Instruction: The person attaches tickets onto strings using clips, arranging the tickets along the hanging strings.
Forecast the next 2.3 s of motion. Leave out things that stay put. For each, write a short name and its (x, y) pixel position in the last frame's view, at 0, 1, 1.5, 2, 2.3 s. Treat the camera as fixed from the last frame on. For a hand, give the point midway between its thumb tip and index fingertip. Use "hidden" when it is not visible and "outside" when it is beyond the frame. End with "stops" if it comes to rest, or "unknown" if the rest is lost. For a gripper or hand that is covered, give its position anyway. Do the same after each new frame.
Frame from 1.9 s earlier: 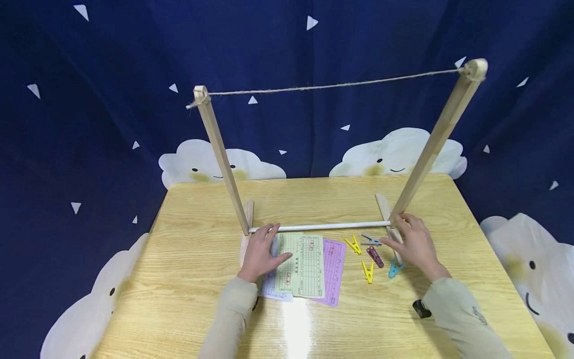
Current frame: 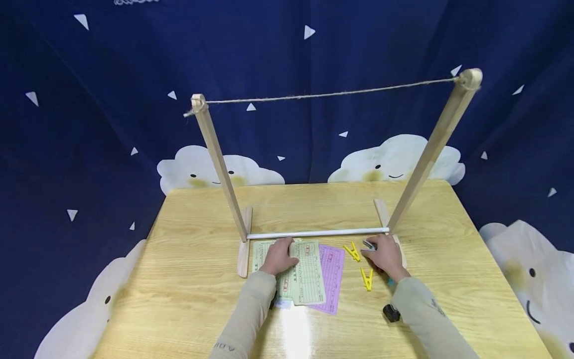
pale green ticket: (307, 273) (284, 220) (266, 194) (258, 181) (254, 170)
gray clothespin: (370, 246) (368, 220) (368, 184) (359, 160) (349, 137)
left hand: (299, 253) (268, 212) (248, 182) (239, 169) (237, 153)
right hand: (366, 245) (366, 219) (367, 183) (358, 155) (349, 131)

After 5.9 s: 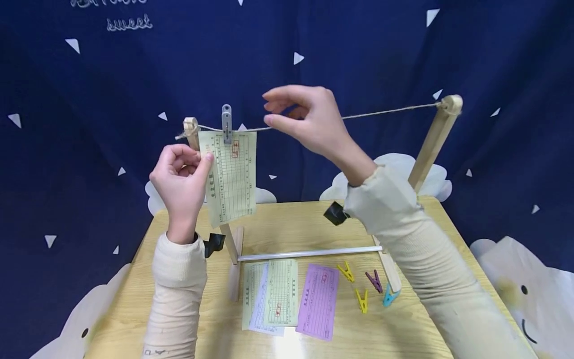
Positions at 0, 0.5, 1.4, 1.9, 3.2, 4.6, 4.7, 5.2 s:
purple ticket: (318, 301) (318, 301) (318, 301) (318, 301) (318, 301) (318, 301) (319, 298) (324, 290)
yellow clothespin: (347, 272) (347, 272) (347, 272) (347, 272) (347, 272) (350, 267) (351, 266) (358, 265)
left hand: (207, 153) (216, 182) (242, 237) (267, 254) (315, 267) (314, 275) (314, 274) (320, 265)
right hand: (269, 110) (329, 171) (368, 222) (372, 241) (348, 263) (348, 263) (350, 262) (354, 258)

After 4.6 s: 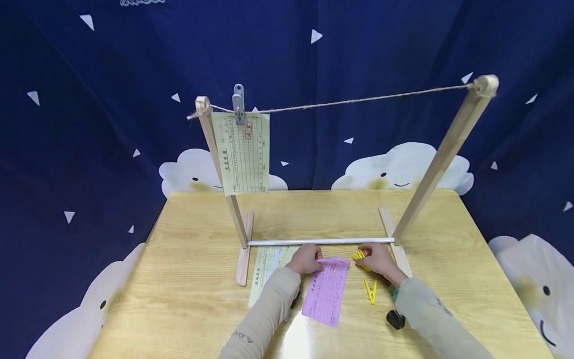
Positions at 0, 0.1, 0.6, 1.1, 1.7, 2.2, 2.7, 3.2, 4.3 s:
purple ticket: (326, 291) (327, 288) (333, 280) (336, 275) (335, 265) (329, 248) (315, 237) (317, 218) (300, 174)
yellow clothespin: (361, 259) (363, 258) (369, 257) (374, 255) (375, 248) (384, 235) (390, 221) (390, 201) (376, 144)
left hand: (323, 265) (324, 264) (329, 255) (331, 257) (328, 251) (321, 245) (313, 227) (307, 203) (278, 154)
right hand: (359, 254) (361, 254) (365, 250) (371, 250) (373, 241) (381, 226) (386, 211) (384, 191) (376, 136)

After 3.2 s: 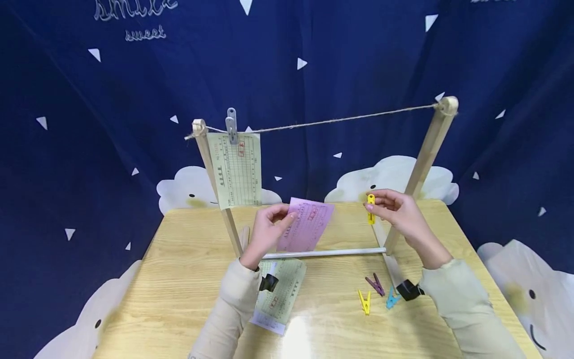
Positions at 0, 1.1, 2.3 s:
purple ticket: (305, 225) (287, 185) (283, 167)
yellow clothespin: (371, 208) (353, 157) (291, 102)
left hand: (298, 213) (269, 168) (264, 151)
right hand: (369, 200) (356, 150) (296, 86)

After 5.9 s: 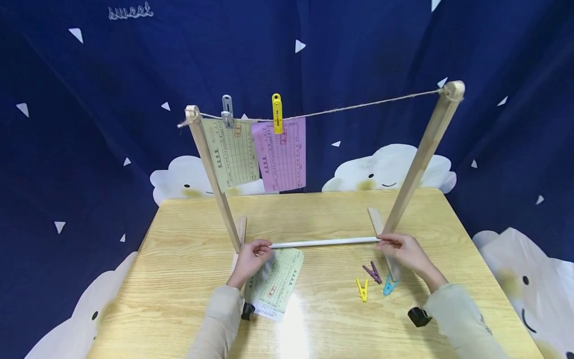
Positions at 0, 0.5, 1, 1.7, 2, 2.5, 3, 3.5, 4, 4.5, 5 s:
pale green ticket: (281, 279) (281, 279) (286, 288) (285, 290) (285, 292) (286, 291) (291, 284) (296, 275) (302, 260) (308, 248) (317, 234)
maroon clothespin: (374, 272) (374, 272) (374, 276) (372, 269) (372, 267) (374, 265) (378, 262) (379, 256) (379, 243) (377, 231) (379, 214)
left hand: (274, 249) (279, 264) (280, 261) (285, 260) (280, 266) (278, 263) (281, 257) (284, 252) (289, 241) (295, 228) (300, 215)
right hand: (380, 243) (374, 262) (371, 262) (367, 268) (368, 268) (370, 266) (372, 258) (372, 251) (374, 236) (372, 224) (374, 206)

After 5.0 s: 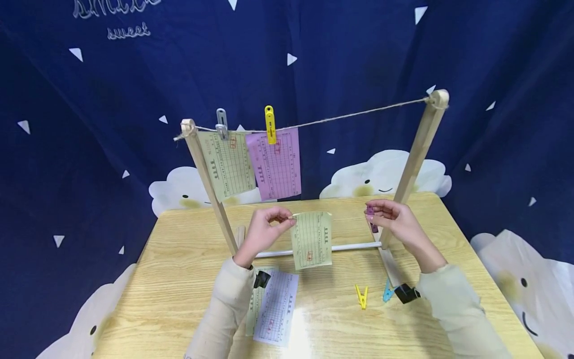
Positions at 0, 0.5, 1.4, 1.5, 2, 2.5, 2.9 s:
pale green ticket: (311, 240) (314, 220) (320, 182) (322, 180) (321, 171) (321, 166) (321, 165)
maroon clothespin: (371, 219) (372, 205) (367, 141) (363, 133) (347, 107) (330, 101) (319, 108)
left hand: (296, 221) (295, 201) (297, 162) (298, 158) (298, 146) (298, 141) (297, 141)
right hand: (369, 211) (369, 195) (368, 134) (365, 127) (349, 99) (333, 90) (321, 97)

